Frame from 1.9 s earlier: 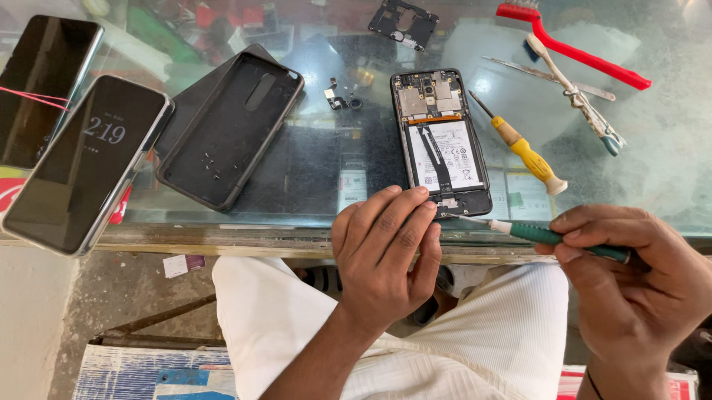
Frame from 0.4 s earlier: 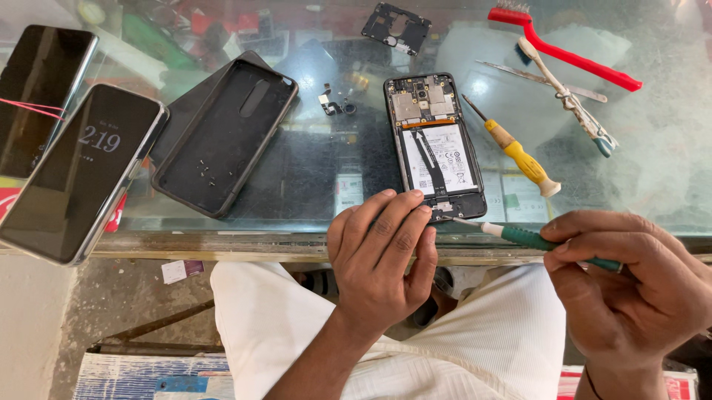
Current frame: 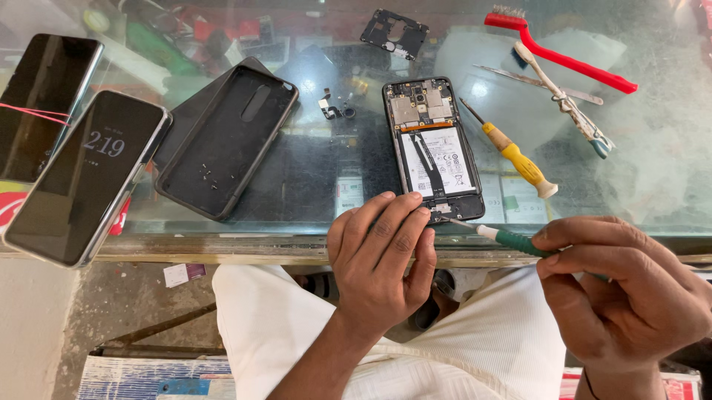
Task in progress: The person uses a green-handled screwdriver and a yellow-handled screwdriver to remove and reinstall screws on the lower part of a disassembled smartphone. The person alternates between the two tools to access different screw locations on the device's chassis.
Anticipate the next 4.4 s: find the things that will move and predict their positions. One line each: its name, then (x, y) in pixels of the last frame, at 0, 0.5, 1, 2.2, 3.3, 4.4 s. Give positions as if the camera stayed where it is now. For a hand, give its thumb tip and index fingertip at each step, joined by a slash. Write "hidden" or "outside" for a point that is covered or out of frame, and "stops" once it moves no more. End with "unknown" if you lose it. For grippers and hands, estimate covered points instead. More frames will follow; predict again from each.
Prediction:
green-handled screwdriver: (521, 243) (516, 246) (512, 247) (509, 253) stops
right hand: (551, 250)/(559, 252) (548, 251)/(555, 257) (539, 254)/(549, 265) (532, 254)/(547, 280) (529, 259)/(545, 287) (534, 255)/(546, 279)

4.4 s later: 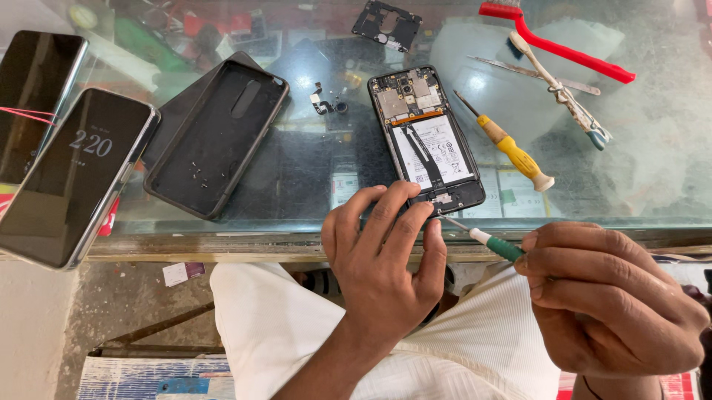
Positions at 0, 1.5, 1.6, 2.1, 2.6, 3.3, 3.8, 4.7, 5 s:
green-handled screwdriver: (505, 249) (523, 232) (522, 232) (523, 231) (524, 233) (571, 192) (530, 130) (523, 124) (523, 124)
yellow-handled screwdriver: (505, 143) (505, 143) (505, 143) (505, 143) (505, 143) (505, 143) (505, 143) (574, 133) (535, 134)
right hand: (531, 249)/(543, 273) (543, 237)/(590, 247) (543, 237)/(590, 247) (542, 238)/(582, 251) (544, 239)/(584, 252) (580, 209)/(605, 216) (547, 156)/(537, 132) (603, 128)/(654, 78) (524, 142)/(602, 82)

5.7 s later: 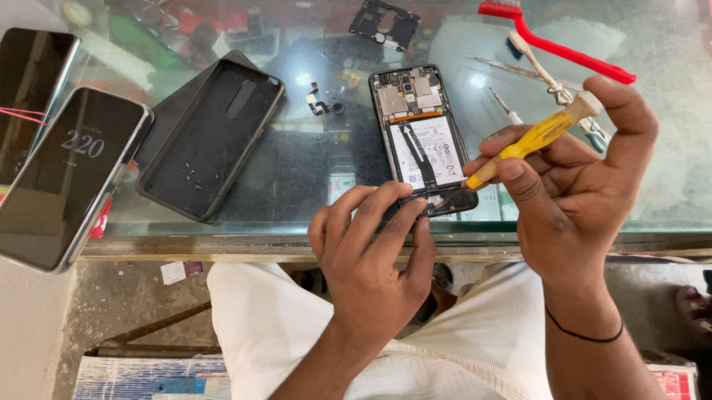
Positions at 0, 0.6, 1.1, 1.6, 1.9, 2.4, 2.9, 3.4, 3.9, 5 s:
yellow-handled screwdriver: (520, 150) (519, 150) (521, 150) (521, 151) (521, 151) (513, 168) (502, 168) (471, 190) (480, 168) (480, 177)
right hand: (507, 157)/(590, 88) (508, 159)/(588, 91) (510, 160)/(594, 93) (509, 162)/(593, 97) (506, 163)/(590, 105) (493, 184)/(591, 122) (480, 185)/(577, 131) (455, 210)/(519, 130) (459, 188)/(550, 103) (456, 209)/(543, 115)

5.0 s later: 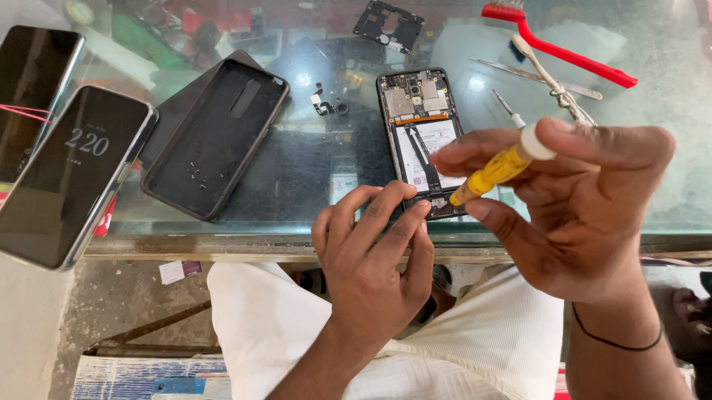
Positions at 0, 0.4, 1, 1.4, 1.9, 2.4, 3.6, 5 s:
yellow-handled screwdriver: (486, 178) (483, 190) (490, 176) hidden hidden (464, 204) (465, 180) (512, 142)
right hand: (459, 210)/(546, 117) (463, 207)/(529, 121) (452, 204)/(545, 115) (458, 204)/(547, 114) (462, 202)/(548, 127) (453, 212)/(538, 139) (469, 190)/(535, 116) (504, 176)/(510, 152)

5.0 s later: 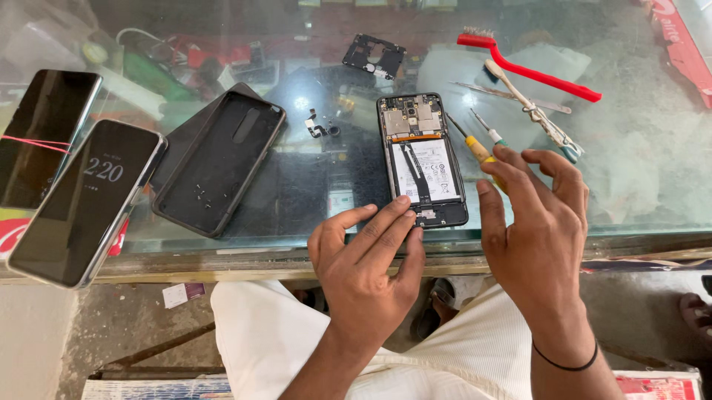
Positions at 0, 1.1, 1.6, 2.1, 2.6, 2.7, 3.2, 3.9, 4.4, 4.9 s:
green-handled screwdriver: (501, 144) (503, 151) (475, 168) (391, 115) (384, 119) (384, 120) (392, 116) (519, 183) (517, 192) (513, 194)
left hand: (416, 232)/(411, 215) (429, 235)/(423, 214) (431, 235)/(426, 214) (433, 234)/(430, 214) (438, 234)/(433, 212) (437, 234)/(433, 212) (437, 235)/(433, 213) (416, 187)/(406, 169) (432, 189)/(419, 173) (429, 183)/(421, 177)
right hand: (492, 188)/(496, 165) (527, 171)/(541, 167) (509, 182)/(519, 165) (431, 122)/(426, 102) (419, 122)/(413, 106) (419, 124)/(412, 107) (427, 119)/(424, 99) (538, 189)/(544, 174) (535, 201)/(542, 182) (535, 200)/(541, 183)

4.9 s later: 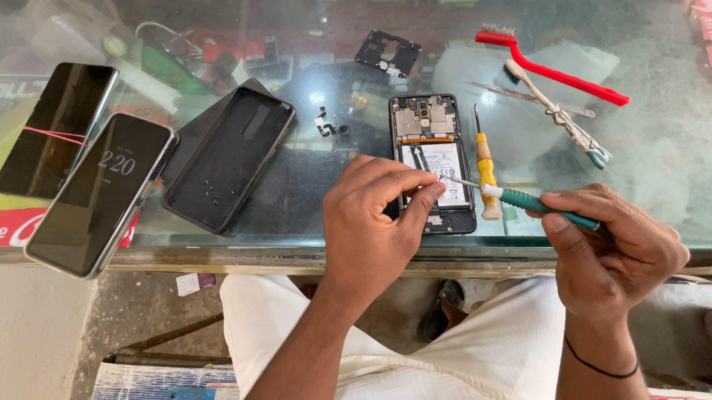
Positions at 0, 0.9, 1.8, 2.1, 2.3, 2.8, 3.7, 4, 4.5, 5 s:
green-handled screwdriver: (525, 201) (536, 193) (572, 229) (576, 227) (575, 224) (578, 227) (577, 231) (566, 236) (560, 236) (544, 237)
disassembled smartphone: (432, 164) (432, 164) (432, 164) (432, 164) (432, 164) (432, 164) (432, 162) (432, 162) (428, 160) (405, 159)
left hand: (439, 185)/(431, 178) (378, 176)/(375, 159) (454, 241)/(456, 209) (445, 220)/(477, 195) (437, 211)/(484, 198) (444, 215)/(477, 207) (451, 210)/(471, 187) (451, 210)/(474, 186) (450, 207)/(471, 183) (432, 197)/(445, 180)
right hand: (550, 205)/(557, 188) (561, 205)/(567, 193) (594, 237)/(598, 236) (593, 228)/(598, 232) (594, 232)/(596, 234) (599, 231)/(600, 234) (595, 234)/(599, 237) (595, 240)/(594, 238) (592, 240)/(593, 248) (565, 245)/(576, 235)

